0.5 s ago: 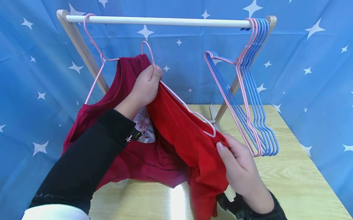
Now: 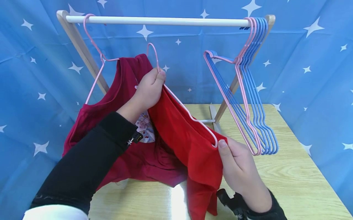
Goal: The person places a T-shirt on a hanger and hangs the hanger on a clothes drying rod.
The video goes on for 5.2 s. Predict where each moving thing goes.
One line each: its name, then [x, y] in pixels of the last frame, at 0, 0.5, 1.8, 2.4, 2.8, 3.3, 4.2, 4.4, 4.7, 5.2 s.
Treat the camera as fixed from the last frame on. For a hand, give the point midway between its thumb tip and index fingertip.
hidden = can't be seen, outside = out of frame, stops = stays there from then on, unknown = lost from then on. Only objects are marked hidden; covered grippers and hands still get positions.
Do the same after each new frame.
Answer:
red T-shirt: [193, 147] [194, 147] [190, 164] [189, 158] [192, 158] [193, 159] [193, 160] [192, 159] [191, 160] [193, 162]
pink hanger: [168, 89] [166, 91] [188, 114] [188, 105] [193, 101] [186, 98] [193, 108] [191, 106] [189, 108] [190, 109]
left hand: [165, 78] [164, 79] [189, 105] [174, 101] [171, 97] [162, 92] [172, 98] [172, 98] [171, 96] [170, 93]
right hand: [210, 143] [214, 145] [190, 154] [197, 152] [200, 152] [199, 160] [197, 156] [196, 154] [197, 159] [197, 164]

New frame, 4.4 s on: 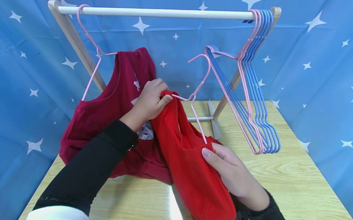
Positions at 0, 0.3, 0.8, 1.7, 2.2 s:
red T-shirt: [192, 159] [192, 160] [193, 162] [186, 160] [188, 143]
pink hanger: [191, 104] [189, 107] [190, 107] [187, 100] [188, 53]
left hand: [171, 95] [170, 94] [168, 91] [171, 88] [184, 99]
right hand: [197, 154] [198, 160] [198, 165] [189, 156] [181, 105]

